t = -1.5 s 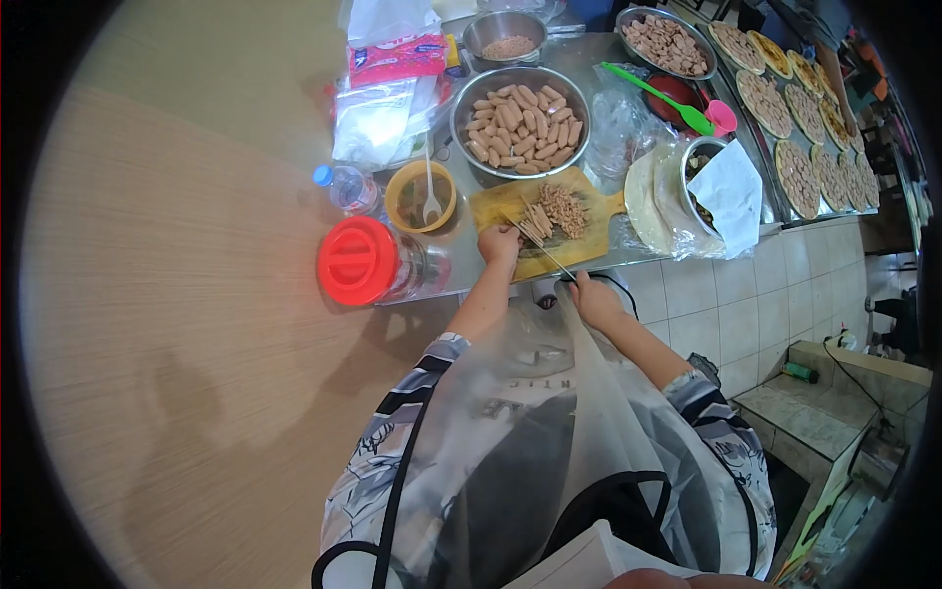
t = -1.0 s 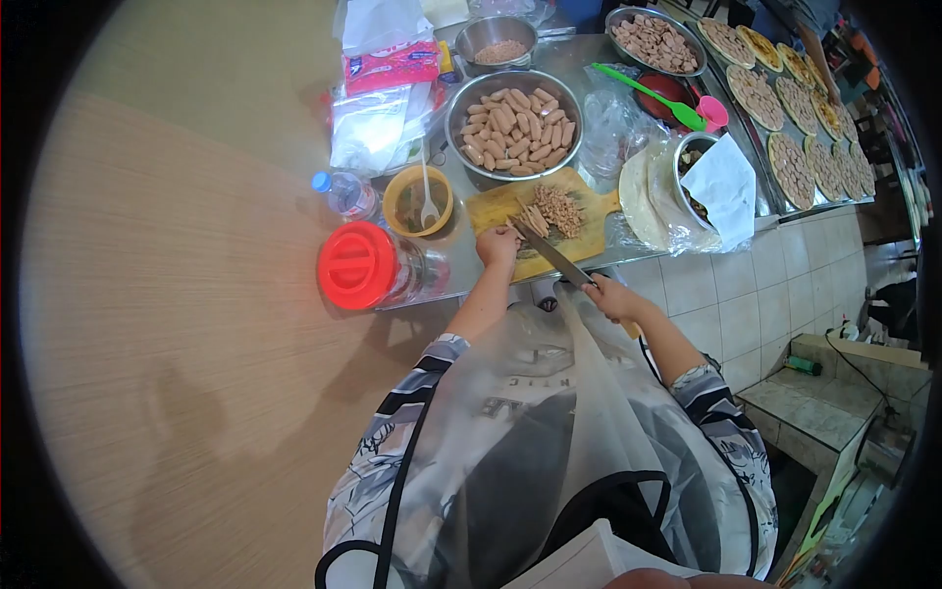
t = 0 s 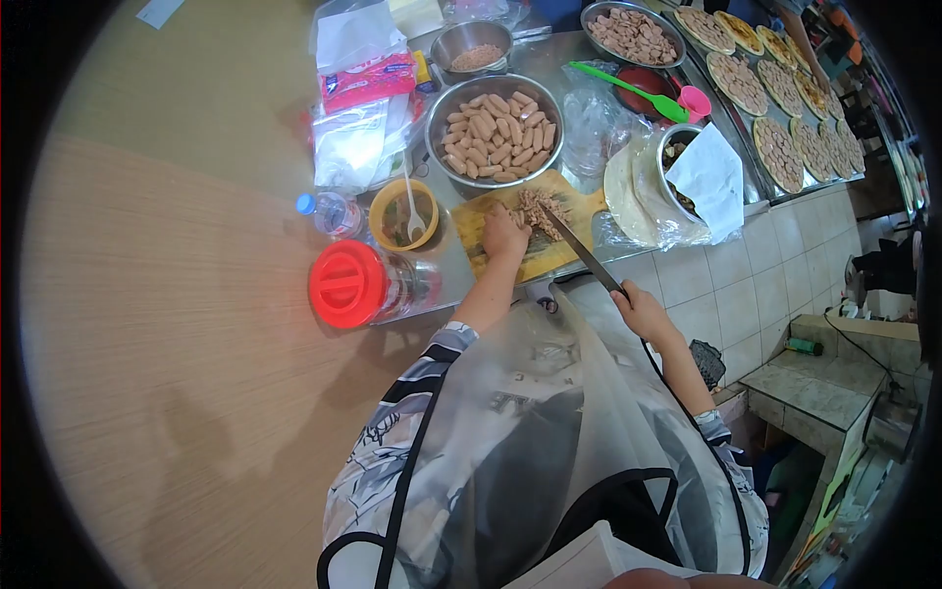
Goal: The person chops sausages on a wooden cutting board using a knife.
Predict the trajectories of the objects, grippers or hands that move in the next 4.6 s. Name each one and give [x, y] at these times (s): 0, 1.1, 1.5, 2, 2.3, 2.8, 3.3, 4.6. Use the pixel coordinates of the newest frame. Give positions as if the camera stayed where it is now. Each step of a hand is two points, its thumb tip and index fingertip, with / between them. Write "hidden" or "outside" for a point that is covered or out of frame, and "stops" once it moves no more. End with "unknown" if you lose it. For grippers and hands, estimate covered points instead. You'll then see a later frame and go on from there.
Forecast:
long kitchen knife: [587, 258] [555, 258] [563, 255] [563, 251] [562, 249] [554, 245] [555, 245] [564, 255]
bunch of sausage strips: [520, 218] [501, 230] [502, 225] [502, 220] [503, 216] [497, 225] stops
left hand: [527, 230]/[501, 211] [505, 242]/[498, 212] [509, 237]/[501, 216] [505, 228]/[496, 229] [506, 221]/[499, 220] [495, 237]/[483, 219] [499, 230]/[494, 221] [496, 238]/[486, 226]
right hand: [615, 294]/[624, 297] [580, 286]/[591, 285] [585, 287]/[596, 287] [585, 283]/[596, 284] [585, 283]/[595, 284] [572, 275]/[584, 276] [576, 276]/[587, 276] [588, 283]/[598, 284]

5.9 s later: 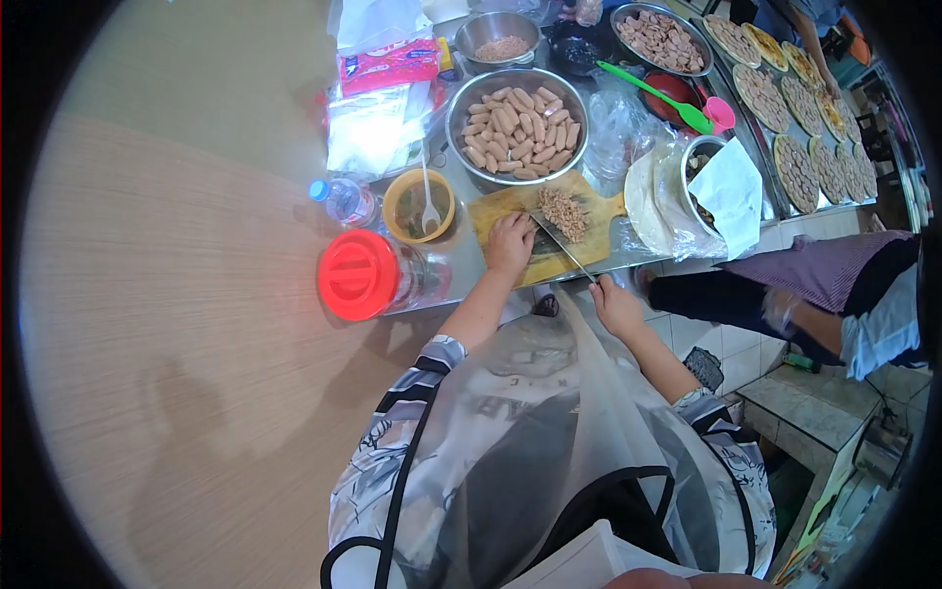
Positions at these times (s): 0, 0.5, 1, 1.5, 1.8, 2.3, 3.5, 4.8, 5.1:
long kitchen knife: [568, 255] [564, 252] [566, 255] [553, 245] [565, 256] [553, 246] [560, 259] [561, 269] [541, 251]
left hand: [532, 234]/[527, 216] [532, 230]/[532, 224] [532, 229]/[530, 222] [530, 230]/[529, 230] [528, 230]/[528, 229] [528, 229]/[525, 229] [523, 236]/[521, 235] stops
right hand: [594, 287]/[602, 288] [587, 284]/[597, 286] [592, 287]/[601, 292] [580, 277]/[589, 281] [593, 290]/[602, 294] [578, 274]/[586, 278] [586, 288]/[596, 291] [587, 296]/[597, 298] [566, 278]/[576, 279]

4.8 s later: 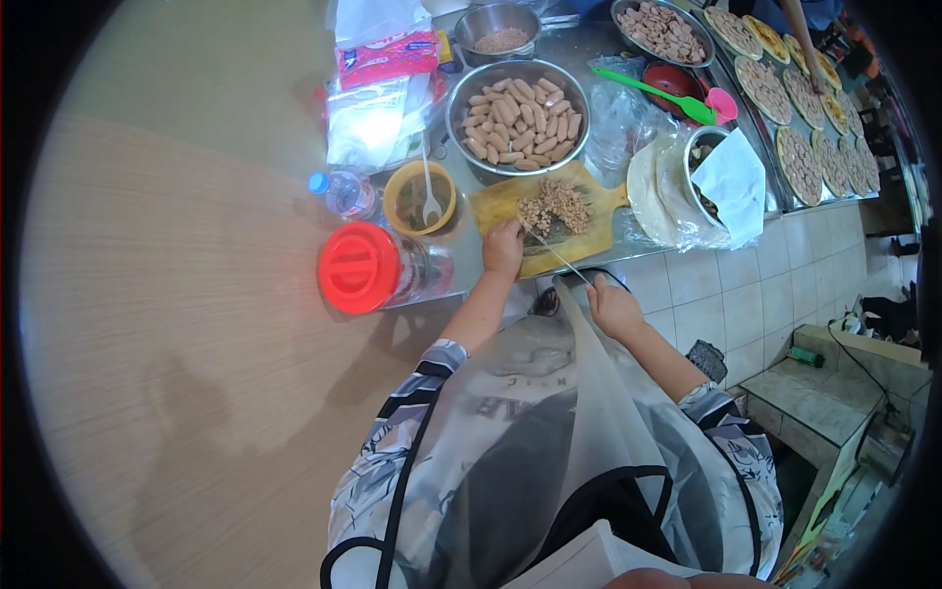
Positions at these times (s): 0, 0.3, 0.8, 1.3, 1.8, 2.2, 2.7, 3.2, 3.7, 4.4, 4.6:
long kitchen knife: [564, 261] [543, 242] [563, 258] [543, 245] [556, 262] [554, 260] [544, 257] [548, 260] [560, 266] stops
bunch of sausage strips: [521, 227] [521, 225] [522, 228] [524, 233] [519, 236] [518, 235] [518, 238] [516, 239] [512, 241] [508, 238] [505, 237]
right hand: [590, 287]/[600, 289] [569, 269]/[579, 271] [589, 287]/[599, 289] [570, 274]/[580, 275] [583, 285]/[594, 286] [584, 290]/[593, 290] [572, 284]/[581, 286] [577, 289]/[589, 291] stops

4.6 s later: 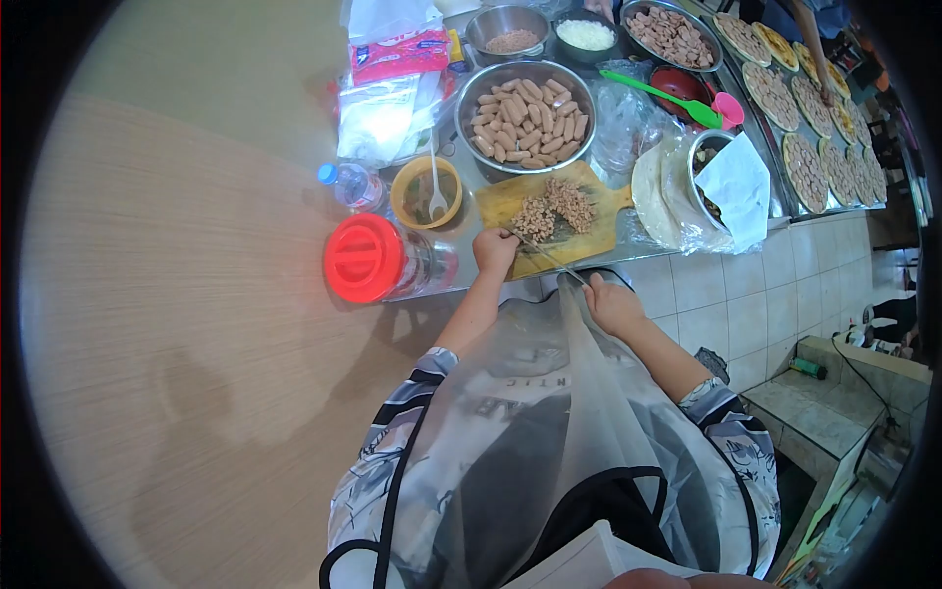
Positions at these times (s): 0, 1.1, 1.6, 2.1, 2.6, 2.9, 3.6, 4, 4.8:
long kitchen knife: [556, 262] [543, 258] [534, 254] [534, 257] [534, 260] [528, 251] [540, 251] [535, 248] [537, 236]
left hand: [516, 239]/[509, 237] [509, 240]/[500, 239] [507, 240]/[496, 238] [503, 242]/[490, 241] [504, 242]/[492, 242] [504, 238]/[496, 237] [512, 232]/[508, 227] stops
right hand: [585, 287]/[596, 289] [571, 285]/[582, 285] [564, 281]/[575, 282] unknown

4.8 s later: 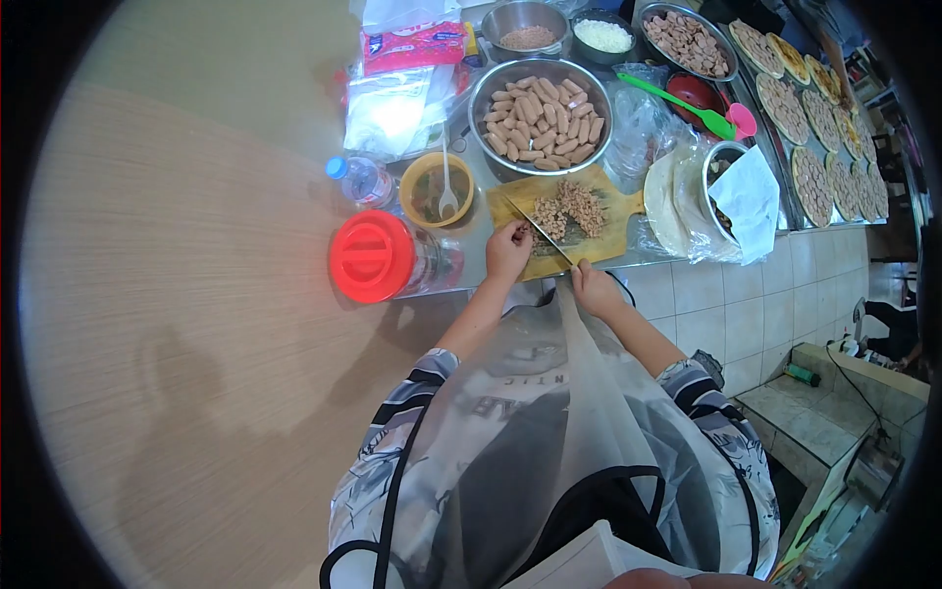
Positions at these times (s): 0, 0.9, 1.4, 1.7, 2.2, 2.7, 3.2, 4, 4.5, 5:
left hand: [528, 236]/[523, 226] [523, 241]/[516, 228] [526, 245]/[512, 218] [526, 171]/[483, 128] [266, 64]/[205, 20] unknown

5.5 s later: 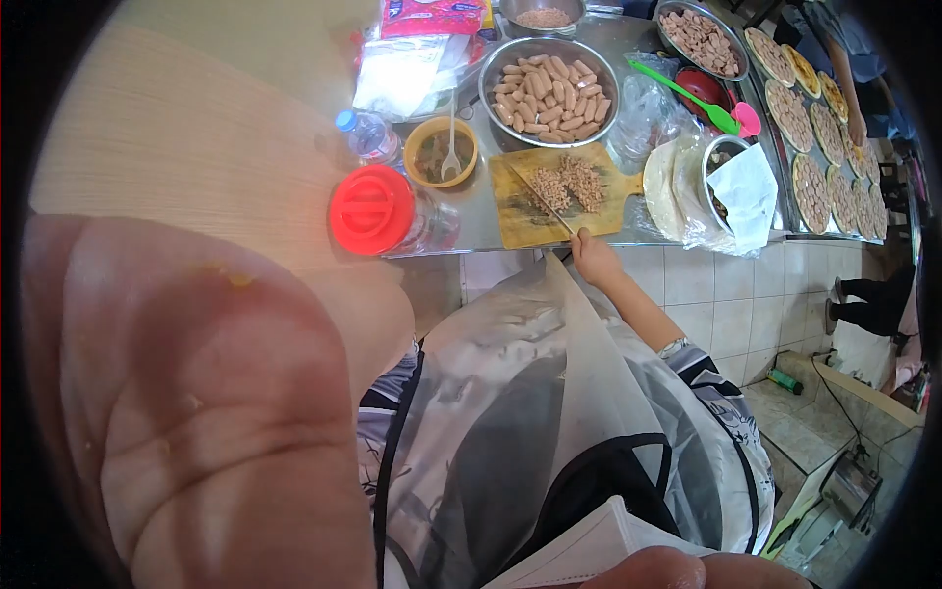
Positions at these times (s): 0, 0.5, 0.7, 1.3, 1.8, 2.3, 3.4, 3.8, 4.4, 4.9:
long kitchen knife: [549, 208] [548, 210] [543, 204] [575, 193] [581, 196] [587, 201] [574, 195] [567, 198] [555, 196] [557, 205]
right hand: [573, 236]/[581, 239] [571, 239]/[580, 243] [572, 234]/[580, 239] [597, 226]/[605, 232] [604, 230]/[611, 236] [609, 233]/[617, 239] [594, 223]/[602, 230] [588, 228]/[597, 235] [580, 228]/[589, 234] [581, 227]/[588, 241]

